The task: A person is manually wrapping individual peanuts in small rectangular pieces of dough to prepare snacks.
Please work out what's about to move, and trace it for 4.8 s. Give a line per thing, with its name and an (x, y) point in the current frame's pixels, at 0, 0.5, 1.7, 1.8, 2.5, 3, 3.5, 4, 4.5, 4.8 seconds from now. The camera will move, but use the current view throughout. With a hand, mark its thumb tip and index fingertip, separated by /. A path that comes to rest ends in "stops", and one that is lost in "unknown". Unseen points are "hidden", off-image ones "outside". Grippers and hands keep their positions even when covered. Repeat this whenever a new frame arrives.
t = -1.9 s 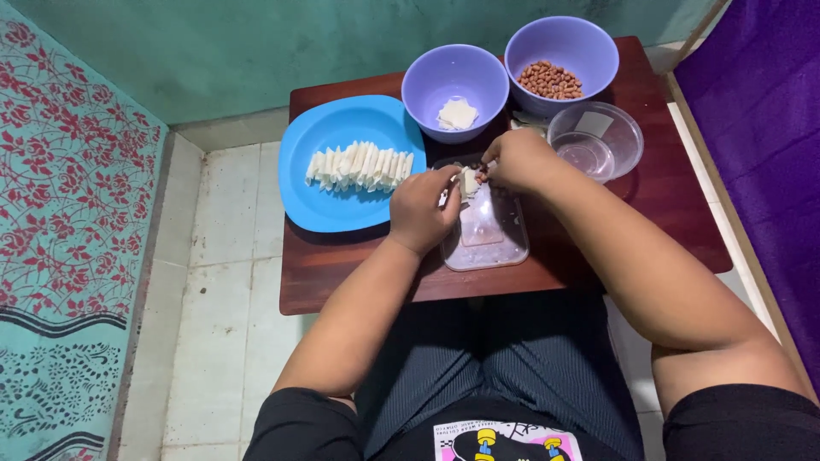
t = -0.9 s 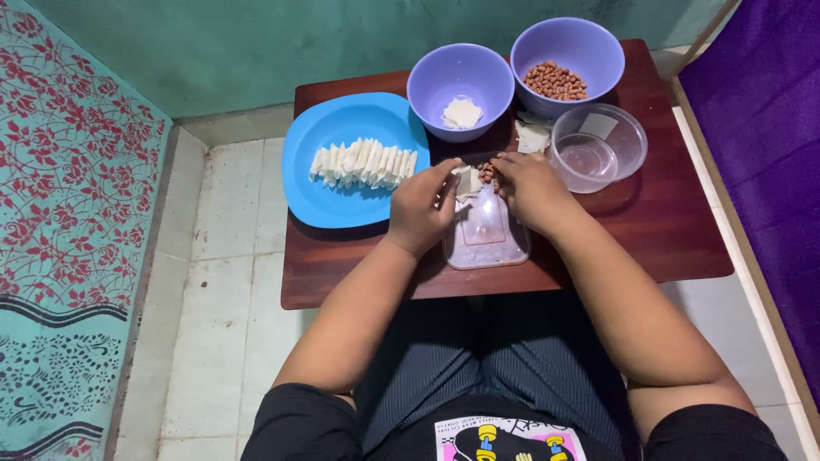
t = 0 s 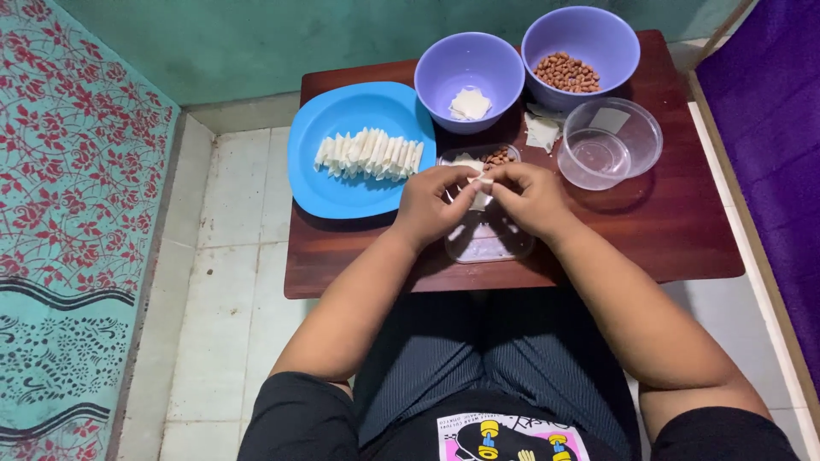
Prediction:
thin white dough wrapper: (482, 186) (475, 172) (462, 157) (461, 153) (471, 158) (468, 166) (469, 167) stops
left hand: (474, 184)/(475, 173) (475, 185)/(467, 156) (468, 183)/(463, 161) (469, 183)/(462, 156) (471, 188)/(471, 157) (466, 182)/(464, 153) (467, 190)/(458, 147) (469, 195)/(459, 148) (467, 191)/(458, 150) (469, 195)/(473, 185)

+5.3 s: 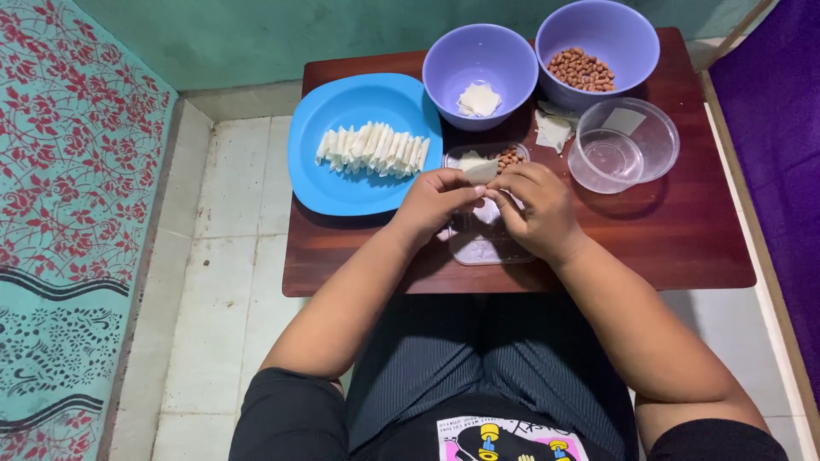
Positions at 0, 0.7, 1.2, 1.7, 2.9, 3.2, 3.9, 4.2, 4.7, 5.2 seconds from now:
right hand: (489, 187)/(491, 186) (495, 184)/(493, 185) (494, 186)/(496, 187) (498, 183)/(493, 186) (498, 179)/(500, 178) (497, 183)/(494, 181) (498, 179)/(498, 176) (494, 181)/(496, 177) (492, 176)/(497, 163) (493, 181)/(496, 182)

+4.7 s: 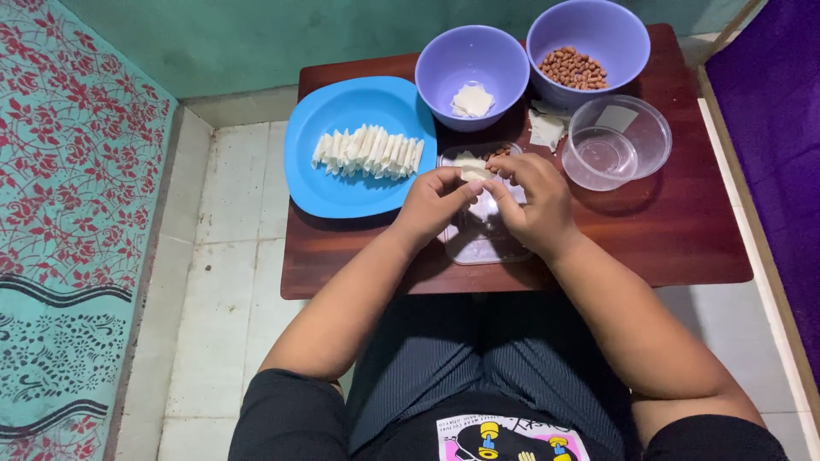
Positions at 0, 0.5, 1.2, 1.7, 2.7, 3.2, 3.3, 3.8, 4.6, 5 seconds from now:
thin white dough wrapper: (475, 174) (478, 173) (479, 177) (476, 172) (473, 177) (473, 183) (475, 183) (481, 186) stops
right hand: (483, 176)/(488, 164) (484, 181)/(487, 182) (575, 127)/(617, 114) (483, 212)/(486, 168) (476, 194)/(483, 180) (486, 189)/(482, 184) (490, 188)/(483, 184) (491, 187)/(488, 184) stops

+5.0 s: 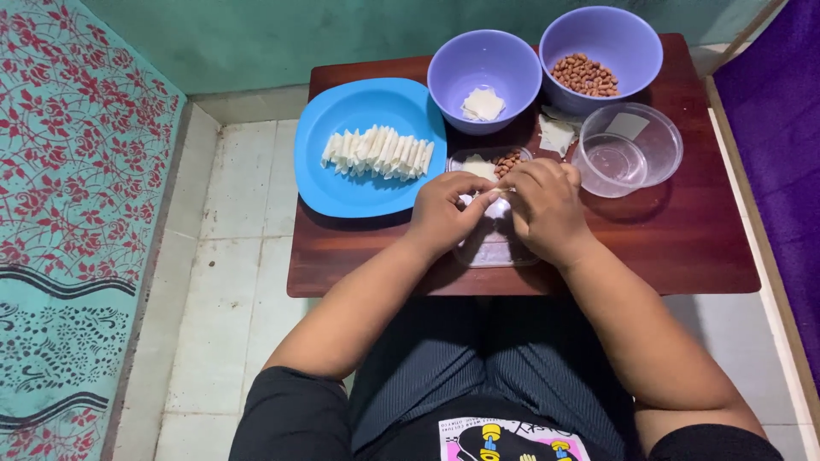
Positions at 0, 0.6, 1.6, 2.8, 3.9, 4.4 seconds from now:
thin white dough wrapper: (497, 191) (493, 191) (495, 188) (335, 149) (328, 147) hidden
left hand: (492, 196)/(490, 186) (494, 196)/(492, 187) (491, 195)/(490, 186) (338, 144)/(335, 145) (322, 140)/(333, 147) (316, 129)/(315, 122)

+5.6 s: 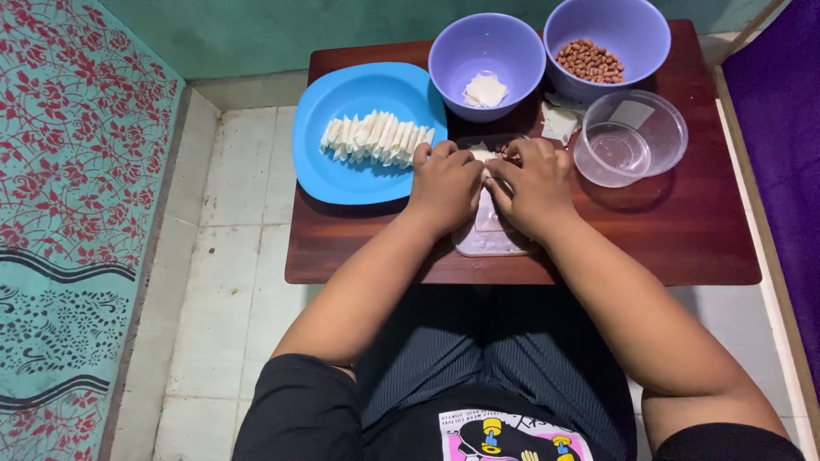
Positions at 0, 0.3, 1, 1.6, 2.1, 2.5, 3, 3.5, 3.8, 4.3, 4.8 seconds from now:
thin white dough wrapper: (484, 161) (482, 162) (495, 165) (498, 171) (499, 182) (488, 171) (479, 153) (479, 152) (482, 152) (492, 159) (487, 160)
left hand: (482, 174)/(476, 172) (484, 174)/(480, 163) (490, 171)/(485, 165) (488, 170)/(487, 169) (503, 190)/(496, 153) (481, 173)/(491, 158) (474, 160)/(474, 153) (475, 159)/(476, 156) (478, 159)/(478, 155) (484, 169)/(485, 166) (488, 174)/(486, 169)
right hand: (489, 182)/(492, 171) (488, 175)/(489, 172) (512, 166)/(507, 169) (509, 176)/(510, 180) (514, 175)/(509, 173) (531, 158)/(520, 153) (514, 183)/(513, 173) (505, 181)/(506, 176) (506, 181)/(506, 177) (504, 182)/(503, 175) (502, 179)/(498, 179)

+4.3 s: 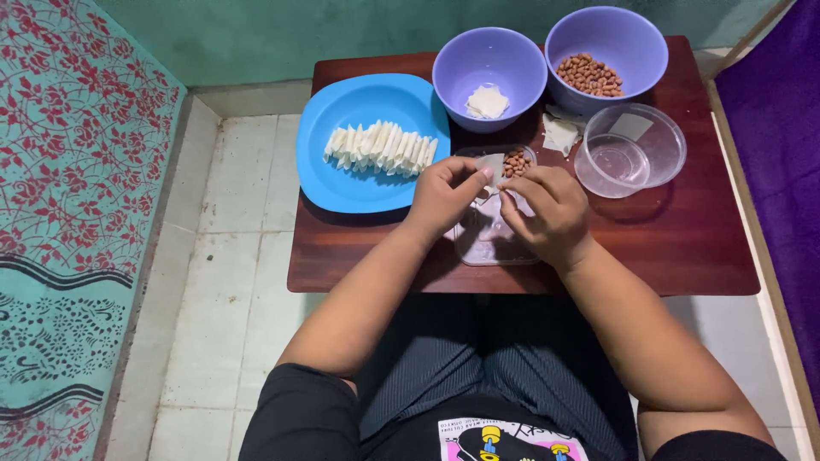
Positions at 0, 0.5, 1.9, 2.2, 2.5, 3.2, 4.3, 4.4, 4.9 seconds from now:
left hand: (484, 177)/(485, 174) (487, 182)/(485, 177) (485, 194)/(483, 182) (485, 186)/(485, 178) (486, 193)/(486, 180) stops

